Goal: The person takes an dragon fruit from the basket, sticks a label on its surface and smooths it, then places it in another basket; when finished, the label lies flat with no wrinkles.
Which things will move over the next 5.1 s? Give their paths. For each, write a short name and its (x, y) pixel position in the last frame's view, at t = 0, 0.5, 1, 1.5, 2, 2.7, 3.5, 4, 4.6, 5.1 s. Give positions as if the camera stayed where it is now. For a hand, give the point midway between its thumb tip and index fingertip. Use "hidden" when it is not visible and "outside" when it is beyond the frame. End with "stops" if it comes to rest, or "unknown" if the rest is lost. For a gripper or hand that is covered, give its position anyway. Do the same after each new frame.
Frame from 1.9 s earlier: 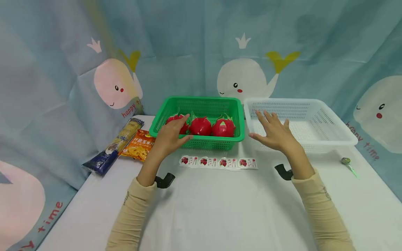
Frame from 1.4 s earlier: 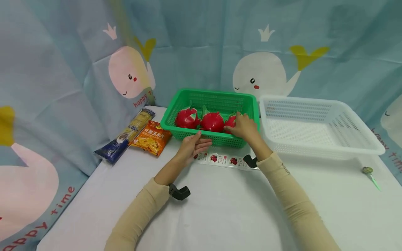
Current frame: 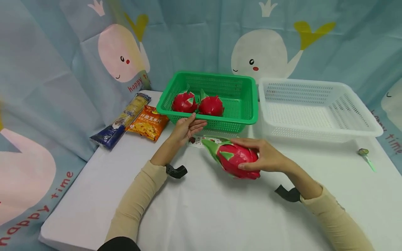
red dragon fruit: (237, 160) (234, 167) stops
white strip of label backing paper: (217, 142) (217, 142) (217, 142) (228, 144) (231, 144) (244, 140) (236, 142) (242, 144) stops
dragon fruit sticker label: (196, 141) (196, 141) (196, 141) (200, 140) (204, 140) (226, 131) (233, 129) (241, 136) (248, 144) (247, 166)
dragon fruit sticker label: (217, 144) (217, 144) (217, 144) (220, 143) (223, 144) (227, 142) (231, 140) (227, 140) stops
left hand: (194, 116) (193, 117) (194, 116) (191, 129) (193, 132) (214, 120) (201, 124) (226, 127) (233, 140) (232, 168)
right hand: (232, 154) (229, 160) (247, 141) (253, 146) (256, 147) (222, 128) (233, 122) (237, 127) (252, 145) (250, 163)

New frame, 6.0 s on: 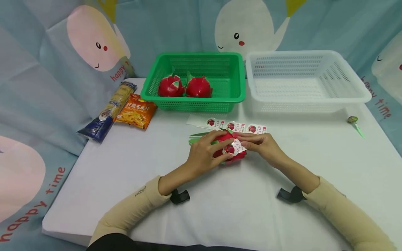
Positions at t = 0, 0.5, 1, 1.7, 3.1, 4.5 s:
red dragon fruit: (229, 147) (226, 146) (226, 147) (221, 148) (289, 85) hidden
dragon fruit sticker label: (235, 148) (235, 147) (234, 146) (230, 150) (301, 88) hidden
left hand: (229, 148) (230, 147) (228, 147) (216, 142) (176, 101) (175, 101)
right hand: (236, 141) (232, 144) (236, 147) (239, 138) (285, 74) unknown

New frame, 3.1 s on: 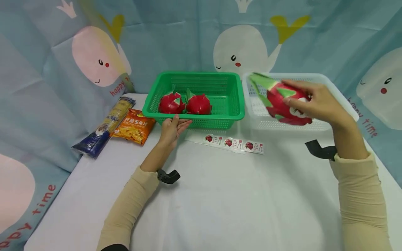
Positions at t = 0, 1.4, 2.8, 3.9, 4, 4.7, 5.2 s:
red dragon fruit: (286, 103) hidden (314, 109) stops
red dragon fruit: (199, 105) (199, 105) (198, 103) (222, 154) (219, 163) (213, 171) (214, 171)
dragon fruit sticker label: (298, 107) hidden (319, 110) stops

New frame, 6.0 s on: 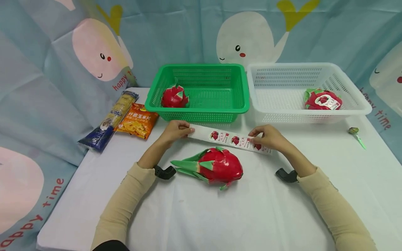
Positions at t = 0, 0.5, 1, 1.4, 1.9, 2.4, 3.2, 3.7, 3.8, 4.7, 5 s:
white strip of label backing paper: (230, 139) (233, 135) (230, 134) (227, 143) (223, 145) stops
dragon fruit sticker label: (219, 136) (231, 134) (233, 136) (237, 129) (229, 134) (231, 134) (231, 167) stops
left hand: (188, 130) (200, 124) (196, 127) (185, 130) (209, 127) (216, 132) (217, 172) (218, 172) (222, 170) stops
right hand: (247, 139) (224, 129) (228, 133) (234, 122) (222, 127) (225, 122) (232, 157) (228, 160) (228, 159) (228, 157) (227, 153)

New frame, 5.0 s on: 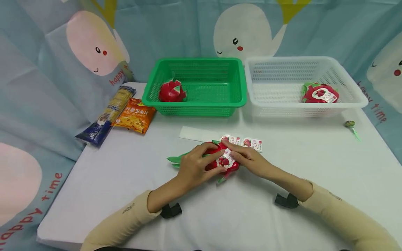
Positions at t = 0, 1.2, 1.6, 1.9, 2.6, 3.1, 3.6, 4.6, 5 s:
red dragon fruit: (217, 159) (216, 158) (211, 161) (211, 163) (224, 155) (288, 76) (288, 94) stops
dragon fruit sticker label: (226, 160) (225, 160) (223, 162) (222, 165) (240, 157) (298, 87) (292, 98) stops
left hand: (221, 162) (218, 163) (195, 131) (173, 108) (175, 106) (175, 106) (175, 106) (161, 87) (164, 87)
right hand: (225, 147) (225, 151) (218, 146) (196, 160) (212, 149) (286, 65) (286, 83) (288, 119) (316, 108)

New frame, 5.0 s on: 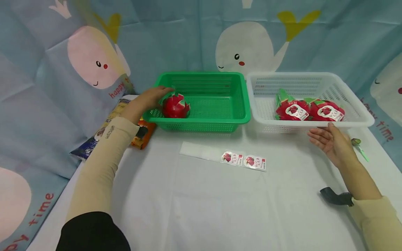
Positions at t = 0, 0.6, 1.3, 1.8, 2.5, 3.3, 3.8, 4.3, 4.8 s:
red dragon fruit: (175, 107) (199, 103) (193, 87) (197, 161) (199, 170) stops
left hand: (164, 100) (189, 102) (184, 89) (188, 160) (192, 171) (197, 144) (199, 137) (201, 134) (202, 135)
right hand: (322, 124) (325, 119) (322, 120) (322, 119) (279, 138) (235, 154) (234, 143) (223, 142) (226, 143)

